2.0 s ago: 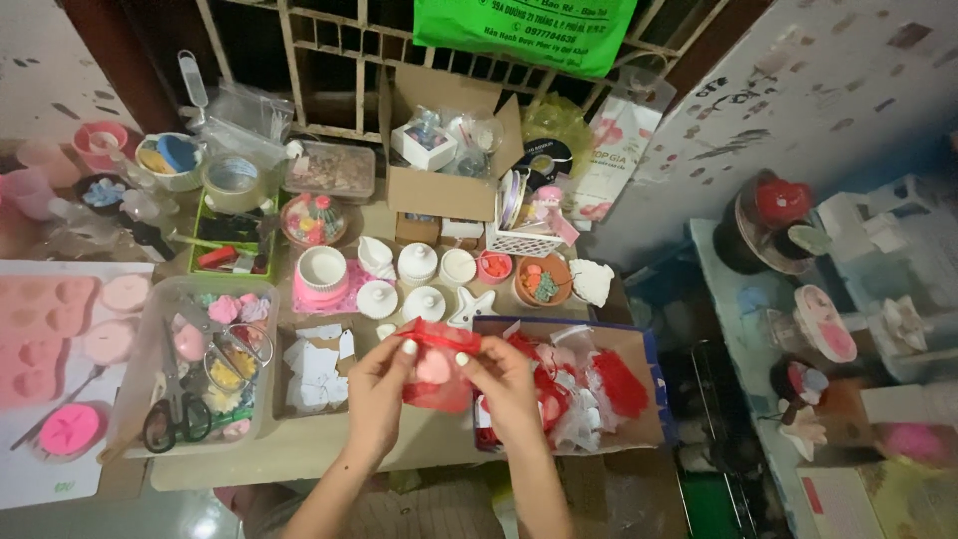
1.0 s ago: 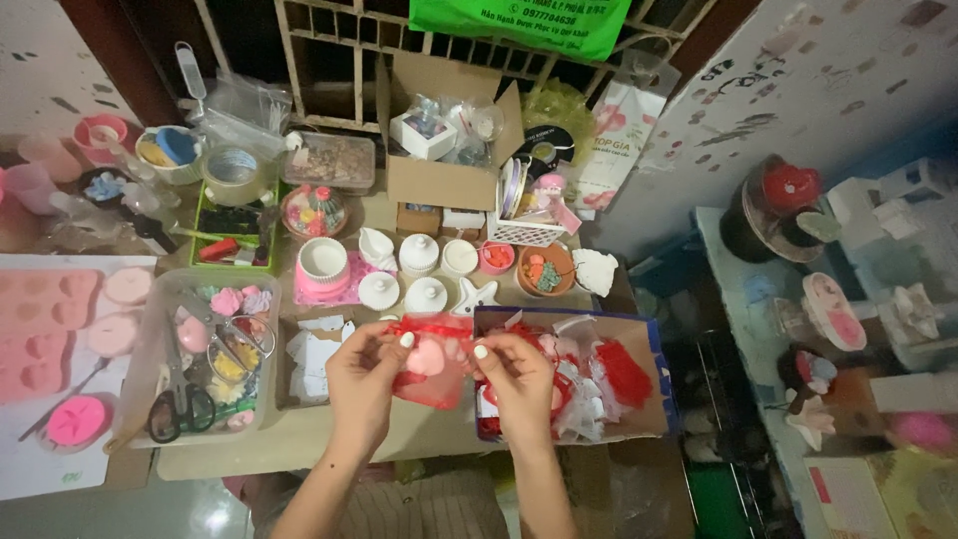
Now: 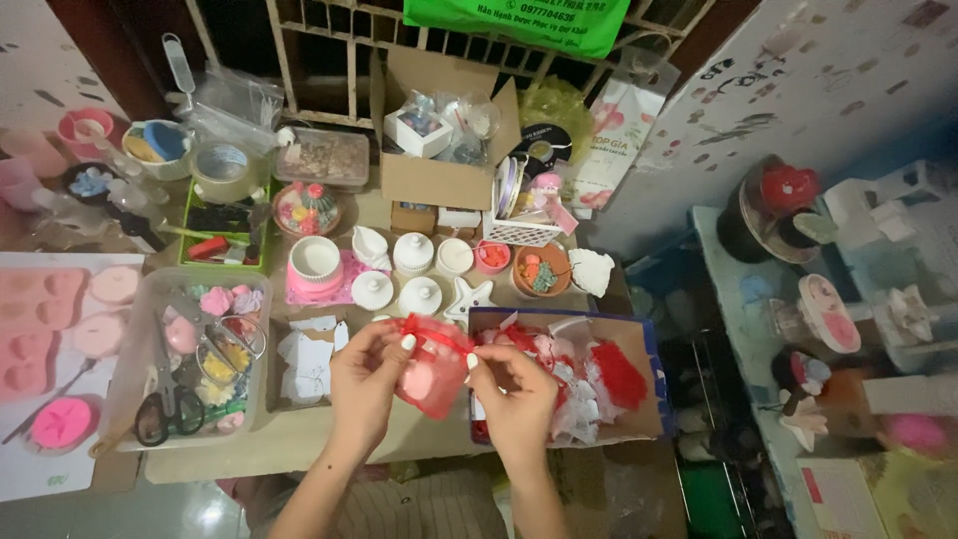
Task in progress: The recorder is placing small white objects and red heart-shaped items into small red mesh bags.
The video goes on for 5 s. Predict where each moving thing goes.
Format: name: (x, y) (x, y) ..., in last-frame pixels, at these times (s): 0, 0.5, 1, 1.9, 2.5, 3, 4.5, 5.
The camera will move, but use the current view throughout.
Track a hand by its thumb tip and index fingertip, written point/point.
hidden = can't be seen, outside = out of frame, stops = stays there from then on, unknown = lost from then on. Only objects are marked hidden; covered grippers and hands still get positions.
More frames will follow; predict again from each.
left hand: (409, 342)/(407, 331) (423, 344)/(421, 322) (419, 343)/(417, 324) (416, 350)/(414, 335) (415, 352)/(415, 336) (403, 337)/(412, 331) (385, 333)/(394, 326) (364, 336)/(376, 343)
right hand: (475, 363)/(476, 352) (475, 351)/(472, 340) (489, 346)/(484, 342) (473, 351)/(474, 340) (475, 351)/(470, 340) (472, 346)/(474, 344) (479, 344)/(473, 331) (501, 340)/(490, 338)

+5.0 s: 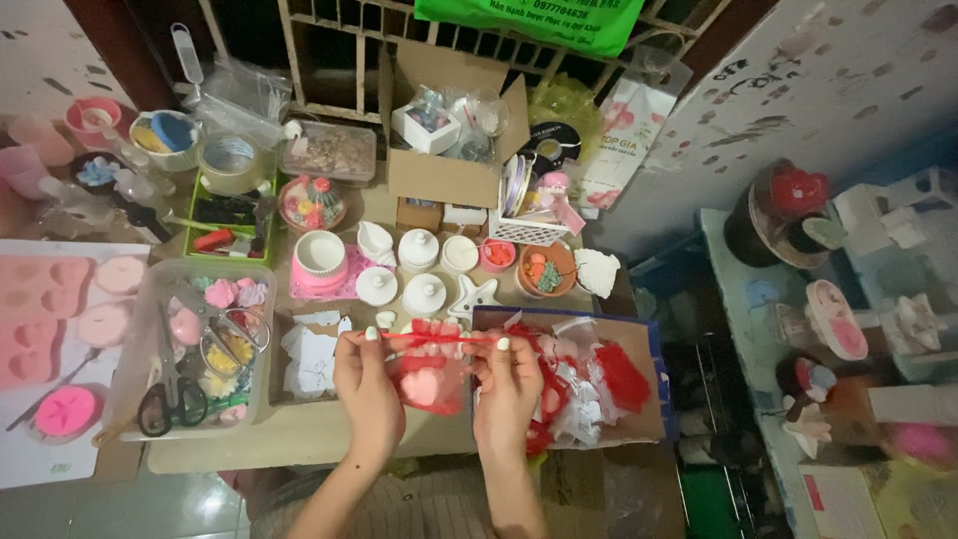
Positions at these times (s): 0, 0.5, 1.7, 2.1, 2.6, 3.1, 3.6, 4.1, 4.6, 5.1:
red mesh drawstring bag with heart inside: (428, 371) (422, 368) (406, 378) (414, 374) (415, 372) (410, 377) (411, 379) (409, 378) (414, 381) (402, 359)
left hand: (367, 334)/(379, 341) (361, 333)/(371, 337) (397, 342)/(395, 333) (394, 331)/(401, 319) (390, 333)/(394, 327) (394, 339)/(396, 330) (398, 344)/(399, 334) (394, 345)/(387, 329) (396, 344)/(387, 325) (366, 327)/(353, 308)
right hand: (504, 341)/(493, 338) (513, 335)/(502, 334) (408, 332)/(404, 317) (415, 329)/(408, 319) (423, 326)/(418, 312) (414, 338)/(403, 319) (412, 335)/(405, 326) (415, 334)/(413, 322) (419, 349)/(408, 338) (442, 348)/(446, 338)

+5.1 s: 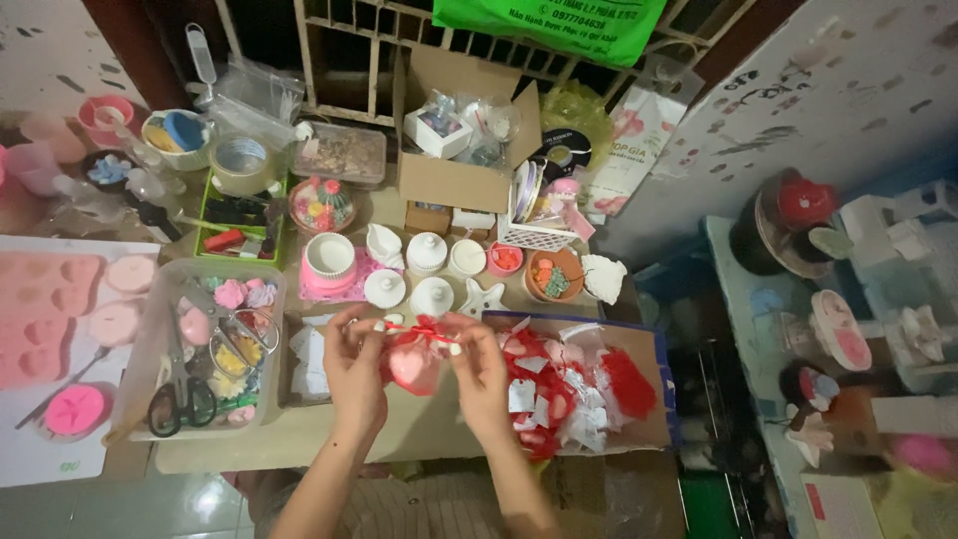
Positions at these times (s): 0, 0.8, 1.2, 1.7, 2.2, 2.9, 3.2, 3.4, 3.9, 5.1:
red mesh drawstring bag with heart inside: (412, 361) (398, 357) (404, 360) (372, 339) (308, 342) (223, 375) (218, 385) (213, 384) (163, 378) (162, 369)
left hand: (376, 329)/(362, 309) (348, 331)/(322, 318) (324, 330)/(297, 329) (309, 329)/(307, 314) (321, 339)/(320, 326) (245, 318)/(255, 320) (249, 319)/(256, 332) (241, 326)/(253, 328) (194, 316)/(203, 320) (187, 311)/(199, 312)
right hand: (452, 350)/(456, 341) (476, 353)/(475, 348) (479, 356)/(480, 356) (442, 311)/(437, 296) (383, 303)/(377, 292) (267, 301)/(265, 296) (270, 320)/(266, 314) (280, 318)/(272, 315) (317, 355)/(326, 326) (332, 337)/(341, 319)

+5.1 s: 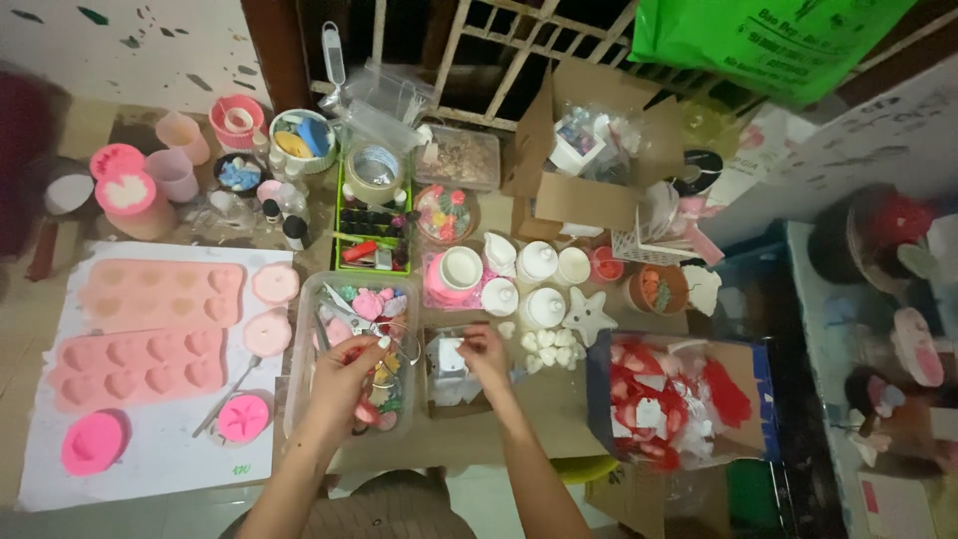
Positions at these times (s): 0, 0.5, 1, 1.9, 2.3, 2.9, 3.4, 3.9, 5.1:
red mesh drawstring bag with heart inside: (365, 406) (415, 428) (436, 445) (458, 423) (483, 439) (574, 428) (616, 428) stops
white paper gift tag: (451, 355) (489, 363) (504, 381) (507, 383) (530, 394) (624, 393) (630, 422) (635, 429) (634, 430)
left hand: (381, 348)/(387, 348) (448, 370)/(457, 374) (474, 390)/(478, 394) (486, 384)/(483, 401) (513, 384)/(510, 403) (575, 413)/(579, 390) (627, 417)/(617, 388) (627, 418)/(607, 387) (633, 422)/(610, 368)
right hand: (458, 349)/(464, 331) (503, 373)/(514, 340) (519, 391)/(525, 358) (516, 406)/(533, 371) (544, 399)/(549, 392) (638, 361)/(638, 363) (643, 386)/(648, 383) (655, 388)/(649, 389) (624, 388)/(619, 380)

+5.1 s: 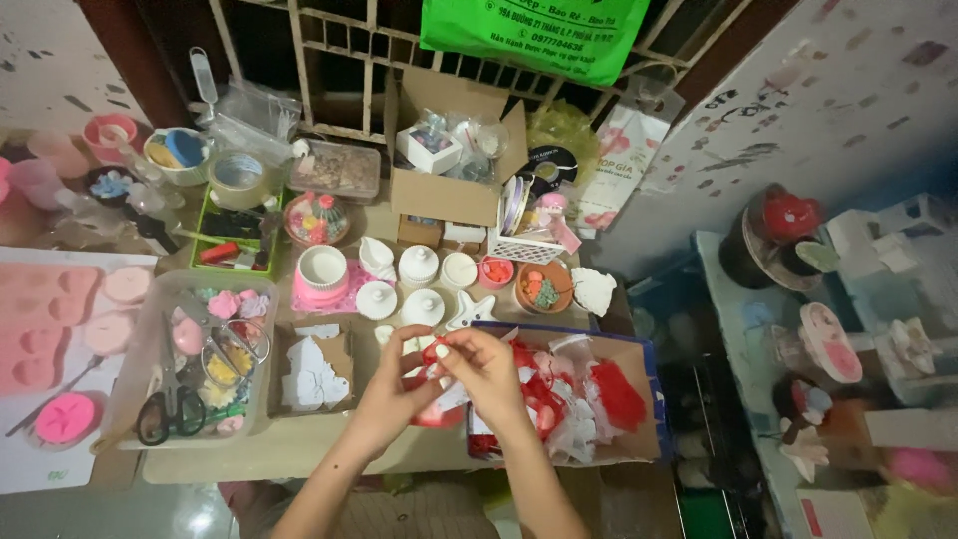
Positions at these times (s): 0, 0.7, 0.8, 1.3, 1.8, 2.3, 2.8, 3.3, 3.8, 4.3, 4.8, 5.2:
red mesh drawstring bag with heart inside: (436, 398) (428, 399) (428, 397) (427, 395) (424, 393) (419, 388) (416, 387) (410, 390) (401, 388) (410, 391) (451, 422) hidden
white paper gift tag: (452, 395) (451, 398) (450, 397) (444, 392) (443, 393) (437, 397) (437, 387) (433, 388) (432, 383) (443, 394) (450, 442) hidden
left hand: (444, 383)/(429, 332) (425, 358)/(427, 354) (414, 350)/(429, 349) (419, 358)/(427, 345) (414, 354)/(420, 348) (409, 354)/(414, 350) (405, 351)/(411, 352) (399, 351)/(407, 353) (364, 343)/(369, 341) (366, 339)/(375, 340) (427, 372)/(432, 369) (434, 366)/(433, 353)
right hand: (445, 353)/(440, 346) (439, 355)/(438, 355) (440, 352)/(438, 351) (438, 349)/(437, 346) (441, 345)/(442, 333) (439, 354)/(431, 332) (430, 357)/(432, 339) (425, 366)/(426, 359) (459, 388)/(462, 381) (475, 409)/(482, 408) (463, 433)/(471, 392) (602, 384)/(612, 379)

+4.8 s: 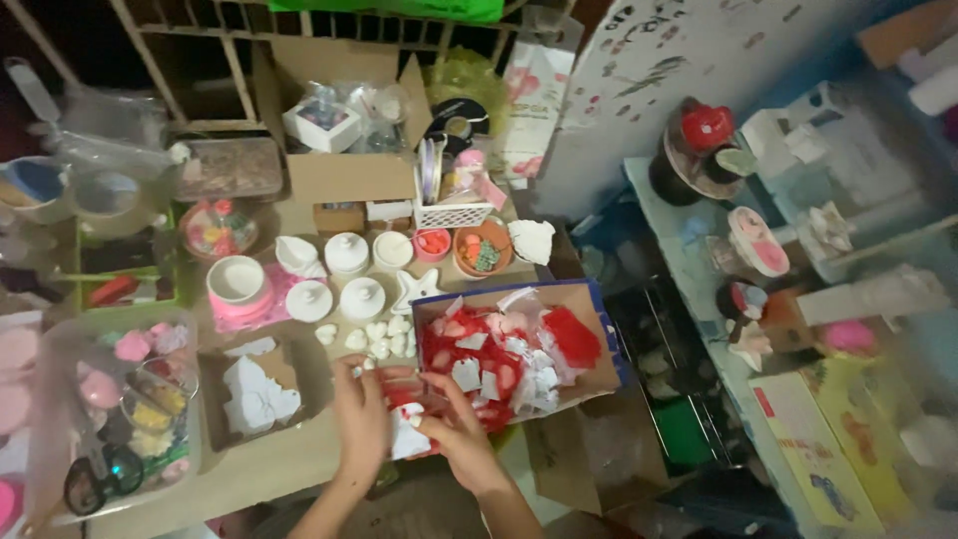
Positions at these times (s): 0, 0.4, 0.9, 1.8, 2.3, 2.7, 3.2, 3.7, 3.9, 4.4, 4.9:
red mesh drawstring bag: hidden (566, 322) (561, 328) (233, 419) (243, 409) (237, 408) (232, 374) (238, 352) (224, 346) (197, 341) (210, 344)
small white heart: hidden hidden hidden (403, 348) (324, 325) (238, 367) (234, 369) (232, 349) (220, 345) (197, 336) (211, 338)
left hand: (369, 368)/(374, 364) (378, 360)/(375, 347) (341, 366)/(346, 360) (243, 413)/(243, 395) (246, 412)/(253, 391) (244, 415)/(255, 398) (222, 341)/(251, 338) (185, 317)/(227, 315) (156, 310)/(207, 293) (103, 308)/(155, 279) (167, 316)/(200, 300)
right hand: (418, 419)/(420, 377) (554, 337)/(562, 329) (560, 344)/(576, 348) (390, 363)/(393, 341) (336, 332)/(335, 303) (260, 371)/(247, 350) (240, 313)/(226, 313) (280, 312)/(277, 306) (270, 304)/(269, 310) (296, 290)/(290, 307) (244, 282)/(252, 281)

